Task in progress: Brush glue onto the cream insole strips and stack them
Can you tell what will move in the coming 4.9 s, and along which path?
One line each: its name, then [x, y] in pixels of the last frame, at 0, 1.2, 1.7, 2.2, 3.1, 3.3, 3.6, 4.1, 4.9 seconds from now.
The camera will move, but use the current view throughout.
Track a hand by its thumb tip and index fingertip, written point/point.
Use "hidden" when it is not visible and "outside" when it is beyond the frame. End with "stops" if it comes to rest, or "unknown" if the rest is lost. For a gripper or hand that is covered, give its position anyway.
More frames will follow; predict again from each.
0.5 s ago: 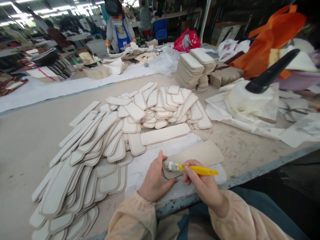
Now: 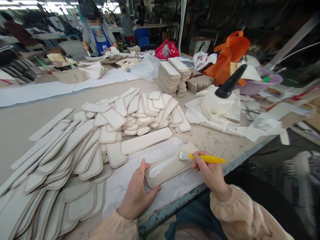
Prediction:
yellow glue brush: [201, 158] [207, 159] [211, 159] [182, 183] [244, 165] [243, 166] [245, 166] [236, 168] [205, 152]
cream insole strip: [147, 141] [147, 141] [147, 141] [147, 141] [150, 139] [150, 139] [150, 137] [204, 190] [178, 161]
left hand: [156, 185]/[144, 160] [156, 185]/[146, 160] [155, 184]/[146, 161] [155, 184]/[146, 161] [140, 147]/[142, 146] [140, 146]/[141, 146] [138, 141]/[140, 144] [173, 190]/[176, 194] [153, 177]/[146, 170]
right hand: [196, 156]/[194, 157] [201, 156]/[200, 161] [203, 158]/[202, 154] [178, 185]/[173, 181] [237, 163]/[230, 160] [238, 163]/[231, 159] [237, 164]/[232, 159] [226, 178]/[229, 166] [191, 153]/[200, 149]

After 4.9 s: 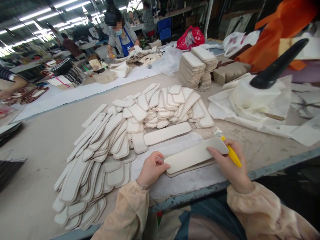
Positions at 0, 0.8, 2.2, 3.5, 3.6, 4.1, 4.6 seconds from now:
yellow glue brush: [228, 149] [234, 146] [200, 158] [309, 132] outside outside outside
beige backing strip: [193, 165] [193, 165] [193, 165] [223, 160] [232, 168] [270, 190] [274, 183]
cream insole strip: [195, 155] [191, 158] [186, 159] [219, 159] [227, 167] [263, 188] [269, 181]
left hand: [170, 165]/[163, 159] [168, 165]/[164, 158] [168, 163]/[164, 158] [203, 169]/[199, 164] [217, 170]/[210, 169] [264, 190]/[249, 181] [276, 216]/[264, 208]
right hand: [210, 148]/[222, 145] [217, 146]/[227, 143] [193, 170]/[195, 160] [275, 141]/[284, 131] [293, 137]/[299, 127] [316, 145]/outside [317, 142]/outside

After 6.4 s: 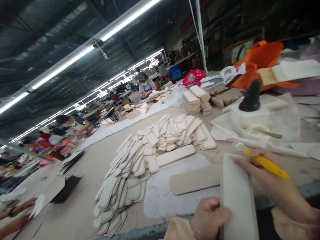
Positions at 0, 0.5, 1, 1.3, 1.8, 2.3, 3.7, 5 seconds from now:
yellow glue brush: hidden hidden [243, 159] [245, 162] [204, 182] [199, 179] [234, 180] [193, 184]
beige backing strip: [238, 202] [172, 173] [148, 140] stops
cream insole strip: [238, 202] [172, 172] [148, 139] stops
left hand: [232, 215]/[236, 212] [167, 160]/[168, 160] [149, 132]/[148, 132] [163, 158]/[160, 149] [181, 196]/[172, 170] [180, 195]/[170, 168] [181, 195]/[170, 168] [182, 197]/[169, 169]

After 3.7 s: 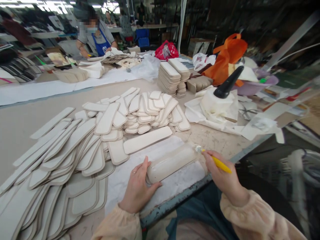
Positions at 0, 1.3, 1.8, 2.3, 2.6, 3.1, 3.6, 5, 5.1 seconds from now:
yellow glue brush: [214, 159] [179, 171] [211, 152] [194, 173] [183, 187] [215, 159] [233, 166] [229, 159] [226, 159]
cream insole strip: [148, 139] [148, 139] [148, 139] [148, 139] [148, 139] [148, 139] [148, 139] [169, 151] [185, 172]
left hand: [158, 182]/[147, 156] [160, 184]/[146, 156] [158, 182]/[147, 156] [158, 182]/[148, 158] [157, 182]/[148, 158] [157, 181]/[149, 158] [143, 163]/[141, 151] [154, 158]/[155, 161] [170, 173]/[171, 178]
right hand: [204, 156]/[203, 156] [174, 166]/[170, 171] [203, 147]/[200, 149] [187, 170]/[184, 166] [179, 180]/[176, 179] [206, 156]/[202, 158] [224, 161]/[217, 156] [223, 162]/[221, 155] [218, 164]/[219, 156]

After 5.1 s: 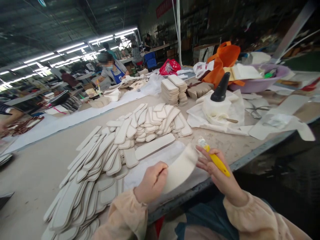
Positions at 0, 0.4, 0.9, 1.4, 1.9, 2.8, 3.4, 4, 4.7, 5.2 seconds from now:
yellow glue brush: [215, 158] [207, 155] [196, 155] [195, 155] [195, 154] [205, 148] [204, 149] [190, 162] [208, 152] [213, 140]
cream insole strip: [179, 171] [181, 164] [175, 165] [174, 165] [175, 165] [174, 165] [174, 166] [173, 166] [174, 166] [179, 166]
left hand: [164, 170]/[167, 175] [163, 173]/[163, 167] [158, 169]/[156, 168] [152, 171]/[151, 166] [155, 176]/[154, 170] [155, 175]/[153, 170] [155, 175]/[154, 168] [156, 174]/[155, 168] [156, 178]/[156, 170] [166, 187]/[165, 181]
right hand: [207, 162]/[211, 156] [194, 157]/[201, 152] [185, 158]/[190, 153] [184, 159]/[189, 154] [185, 158]/[190, 152] [196, 151]/[199, 146] [196, 152]/[197, 146] [181, 170]/[185, 160] [197, 154]/[202, 151] [199, 142]/[205, 139]

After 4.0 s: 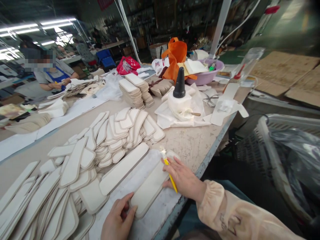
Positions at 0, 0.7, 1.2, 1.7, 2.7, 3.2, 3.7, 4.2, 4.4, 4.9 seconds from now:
yellow glue brush: [170, 171] [183, 156] [185, 144] [198, 138] [209, 135] [200, 143] [198, 144] [202, 137] [201, 138] [198, 138]
beige backing strip: [154, 185] [154, 187] [158, 191] [198, 192] [207, 188] [198, 187] [195, 187] [199, 187] [197, 186] [193, 191]
cream insole strip: [153, 183] [153, 186] [158, 190] [196, 191] [205, 187] [197, 186] [194, 186] [197, 186] [196, 185] [192, 190]
left hand: [134, 205]/[132, 195] [134, 212]/[134, 199] [147, 226]/[145, 216] [194, 201]/[199, 201] [205, 202]/[203, 200] [201, 197]/[194, 191] [201, 198]/[193, 191] [188, 198]/[199, 195] [199, 209]/[204, 205] [200, 222]/[202, 214]
right hand: [162, 187]/[164, 172] [174, 162]/[178, 157] [172, 151]/[177, 145] [186, 146]/[191, 140] [197, 143]/[200, 137] [191, 162]/[193, 144] [188, 159]/[191, 144] [189, 146]/[194, 138] [189, 145]/[194, 138] [186, 144]/[191, 139]

